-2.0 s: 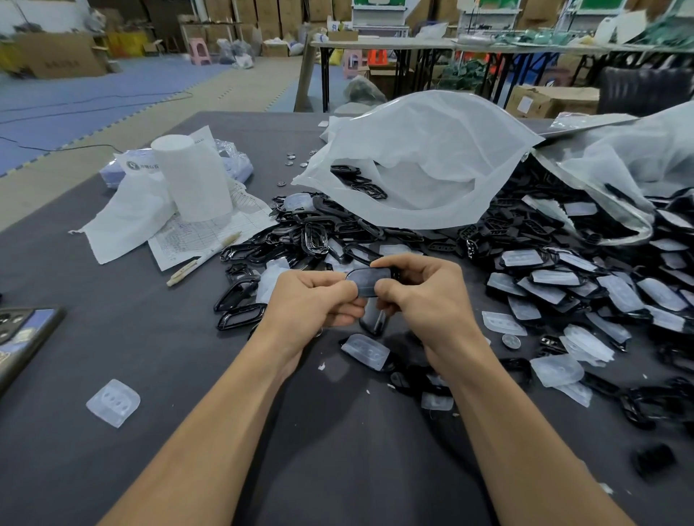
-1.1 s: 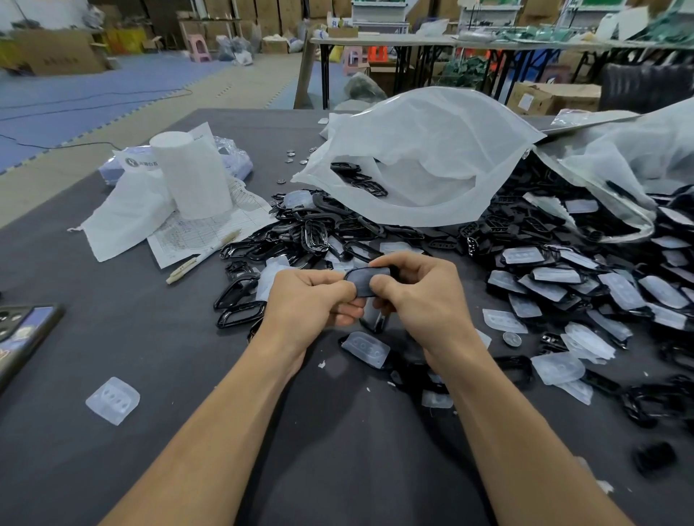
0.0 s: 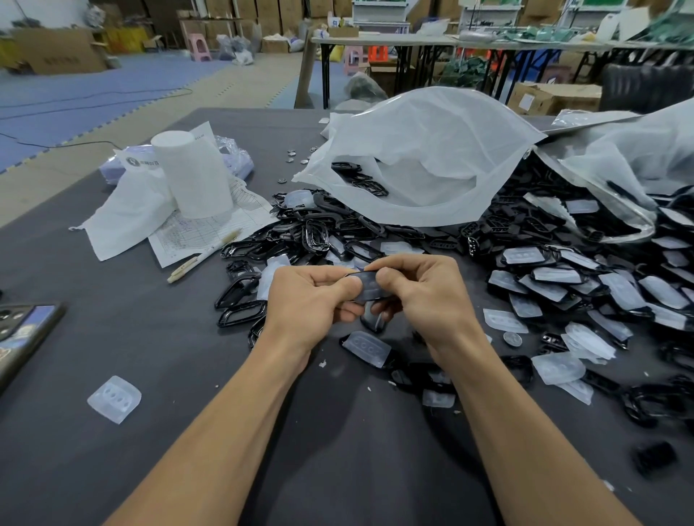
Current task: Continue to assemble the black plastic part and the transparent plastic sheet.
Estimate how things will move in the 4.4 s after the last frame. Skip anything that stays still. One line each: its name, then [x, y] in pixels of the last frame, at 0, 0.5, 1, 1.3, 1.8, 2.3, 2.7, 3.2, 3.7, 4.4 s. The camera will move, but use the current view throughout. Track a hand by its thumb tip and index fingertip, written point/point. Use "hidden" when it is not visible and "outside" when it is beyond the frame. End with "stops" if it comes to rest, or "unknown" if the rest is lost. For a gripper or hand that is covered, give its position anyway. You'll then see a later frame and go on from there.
black key shell with translucent pad: [370, 285] [370, 281] [355, 273] [353, 272] [355, 269] [356, 270] [357, 266] [368, 276] stops
left hand: [356, 283]/[363, 277] [356, 280]/[365, 277] [343, 273]/[344, 269] [342, 271]/[341, 267] [340, 268]/[342, 263] [345, 267]/[353, 260] [343, 266]/[347, 259] [354, 274]/[362, 268] [356, 275]/[366, 269] [355, 272]/[367, 271]
right hand: [381, 274]/[367, 275] [369, 284]/[365, 275] [401, 267]/[396, 262] [367, 279]/[370, 277] [375, 273]/[376, 262] [360, 278]/[369, 279] [371, 271]/[381, 275] [369, 281]/[368, 273] [381, 268]/[373, 273] [372, 297]/[355, 258]

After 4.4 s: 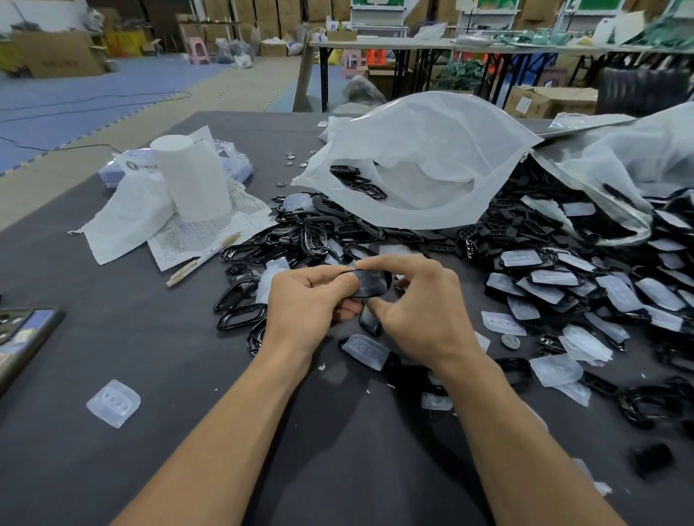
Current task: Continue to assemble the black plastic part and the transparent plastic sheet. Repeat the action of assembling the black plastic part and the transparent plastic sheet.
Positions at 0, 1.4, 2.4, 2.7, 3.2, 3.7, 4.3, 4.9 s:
black plastic key frame: hidden hidden hidden [364, 228] [368, 266] [365, 262] [363, 257] [373, 286]
black plastic button insert: hidden hidden [377, 260] [391, 258] [381, 264] [370, 262] [389, 266] [376, 284]
left hand: [354, 276]/[366, 274] [337, 293]/[348, 277] [359, 263]/[369, 240] [355, 235]/[367, 232] [363, 275]/[374, 252] [360, 276]/[371, 260] [356, 266]/[366, 243] [369, 285]/[378, 265]
right hand: [371, 300]/[354, 262] [453, 252]/[435, 246] [380, 272]/[381, 266] [386, 262]/[390, 260] [385, 268]/[381, 260] [372, 288]/[370, 268] [393, 270]/[383, 259] [378, 290]/[373, 269]

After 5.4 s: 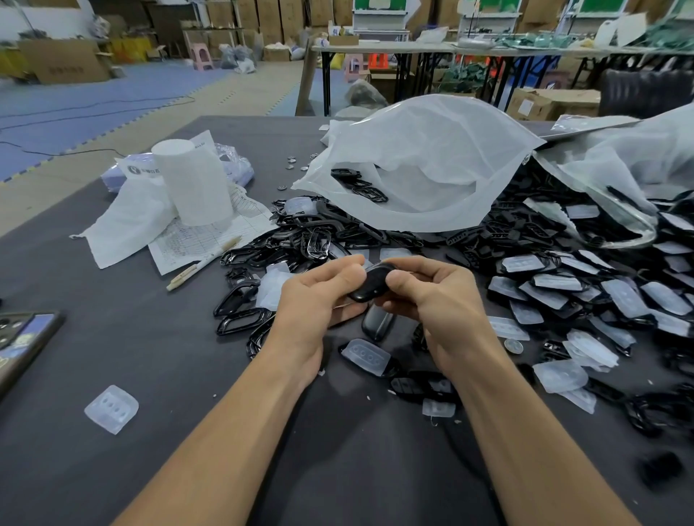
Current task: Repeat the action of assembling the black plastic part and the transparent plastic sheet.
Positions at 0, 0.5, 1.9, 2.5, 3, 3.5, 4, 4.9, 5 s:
black plastic key frame: [371, 283] [380, 259] [349, 289] [350, 286] [344, 286] [361, 293] [369, 286] [363, 283] [363, 283]
black plastic button insert: [373, 282] [380, 259] [349, 287] [351, 288] [345, 288] hidden hidden hidden hidden
translucent plastic pad: hidden hidden [374, 257] [380, 268] [361, 278] [359, 291] [369, 280] [362, 278] [361, 277]
left hand: [361, 275]/[364, 262] [358, 258]/[366, 279] [346, 287]/[353, 277] [353, 283]/[366, 267] [347, 283]/[351, 268] [368, 284]/[374, 274] [363, 299]/[383, 274] [358, 279]/[369, 277] [360, 280]/[367, 275]
right hand: [385, 278]/[383, 267] [394, 269]/[389, 259] [376, 258]/[375, 257] [381, 290]/[384, 284] [357, 288]/[359, 281] [356, 281]/[361, 282] [369, 273]/[374, 287] [368, 281]/[371, 281] [369, 280]/[372, 278]

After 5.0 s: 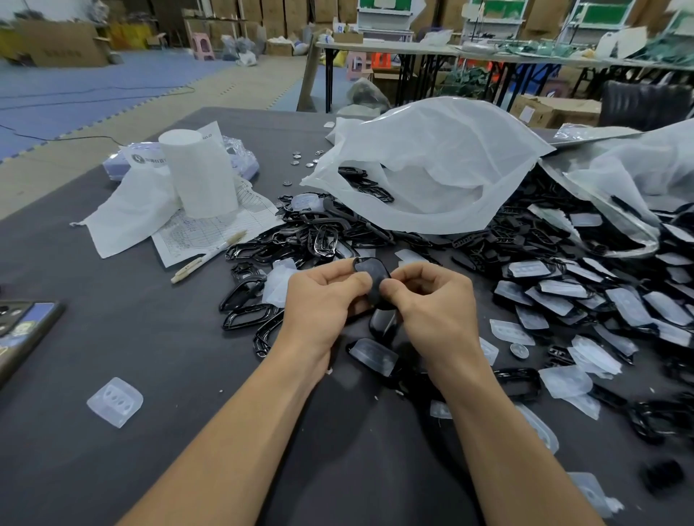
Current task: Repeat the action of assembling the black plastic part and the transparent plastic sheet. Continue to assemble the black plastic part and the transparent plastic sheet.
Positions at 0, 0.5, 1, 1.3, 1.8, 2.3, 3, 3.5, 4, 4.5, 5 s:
black plastic key frame: [373, 282] [369, 282] [374, 283] [377, 283] [378, 288] [383, 298] hidden hidden hidden hidden hidden
translucent plastic pad: [372, 277] [368, 279] [372, 281] [375, 282] [377, 288] [382, 297] hidden hidden hidden hidden hidden
translucent plastic pad: hidden hidden hidden hidden hidden hidden hidden [411, 266] [395, 283] [411, 263] [408, 278]
left hand: [370, 280]/[379, 275] [360, 272]/[372, 270] [363, 284]/[368, 273] [363, 285]/[366, 272] [365, 285]/[372, 275] [367, 298]/[379, 283] [330, 284]/[333, 249] [345, 303]/[349, 278] [320, 276]/[321, 241] [320, 229]/[326, 242] [348, 296]/[365, 283]
right hand: [380, 280]/[382, 278] [378, 276]/[377, 271] [376, 280]/[373, 268] [384, 287]/[378, 272] [390, 283]/[380, 279] [375, 312]/[367, 272] [413, 258]/[411, 259] [421, 260]/[410, 265] [411, 262]/[403, 276] [411, 264]/[406, 266] [384, 266]/[376, 269]

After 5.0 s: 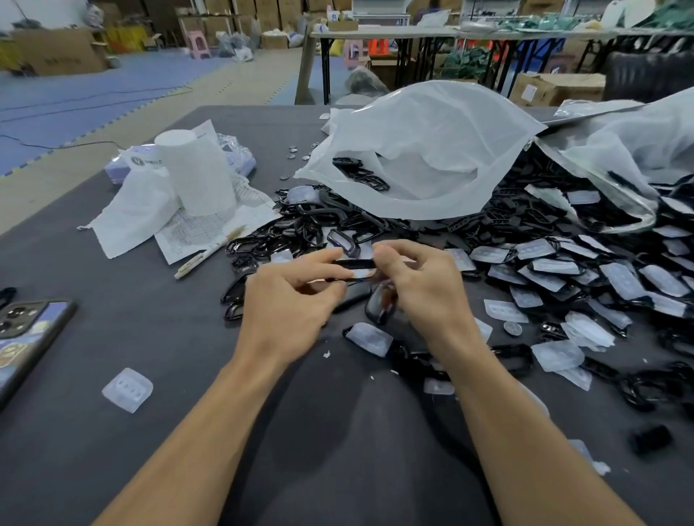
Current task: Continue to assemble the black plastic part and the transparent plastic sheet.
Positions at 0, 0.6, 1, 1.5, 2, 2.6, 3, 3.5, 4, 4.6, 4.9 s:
translucent plastic pad: [399, 264] [422, 278] [422, 278] hidden hidden hidden hidden hidden hidden hidden hidden
black plastic key frame: [354, 267] [349, 290] [354, 278] [358, 276] [352, 269] [345, 263] [357, 272] [364, 278] [353, 285] [340, 283] [342, 286]
black plastic button insert: [398, 356] [403, 368] [401, 340] [374, 280] [391, 263] [388, 262] [365, 272] [367, 276] [355, 285] [340, 284] [342, 287]
left hand: [342, 283]/[357, 270] [340, 286]/[341, 276] [344, 286]/[342, 276] [345, 285]/[348, 273] [343, 280]/[342, 260] [339, 276]/[339, 267] [365, 285]/[360, 276] [365, 285]/[369, 283] [352, 277]/[356, 297] [333, 274]/[335, 289] [336, 277]/[337, 292]
right hand: [376, 253]/[368, 256] [400, 376]/[400, 351] [398, 346]/[400, 347] [381, 274]/[384, 267] [398, 274]/[416, 269] [405, 255]/[395, 269] [384, 260]/[378, 280] [374, 279]/[368, 287] [365, 280]/[363, 287] [405, 263]/[396, 258] [402, 256]/[399, 249]

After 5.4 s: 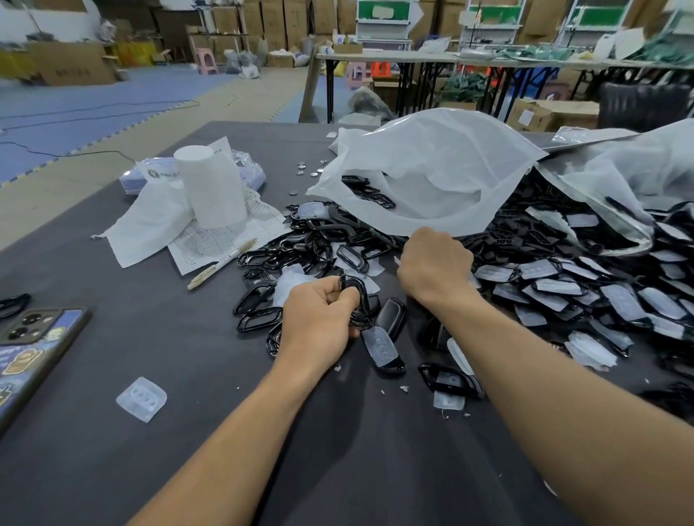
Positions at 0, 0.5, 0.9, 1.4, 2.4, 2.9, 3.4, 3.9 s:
black plastic key frame: [355, 300] [365, 303] [342, 291] [359, 302] [357, 300] [359, 302] [359, 289] [360, 294]
black plastic button insert: [355, 302] [365, 303] [343, 291] [359, 302] [357, 300] [359, 302] hidden hidden
translucent plastic pad: hidden [376, 274] [397, 267] [387, 288] [401, 276] [380, 288] [364, 284] [360, 291]
left hand: [349, 292]/[349, 307] [365, 289]/[381, 285] [343, 282]/[356, 284] [357, 294]/[371, 294] [355, 290]/[367, 281] [353, 294]/[369, 277] [361, 313]/[380, 275] [355, 333]/[380, 277]
right hand: [412, 260]/[412, 259] [380, 286]/[375, 290] [399, 272]/[404, 273] [387, 276]/[392, 269] [389, 291]/[395, 271] [371, 289]/[380, 286] [364, 283]/[374, 289] [360, 292]/[366, 293]

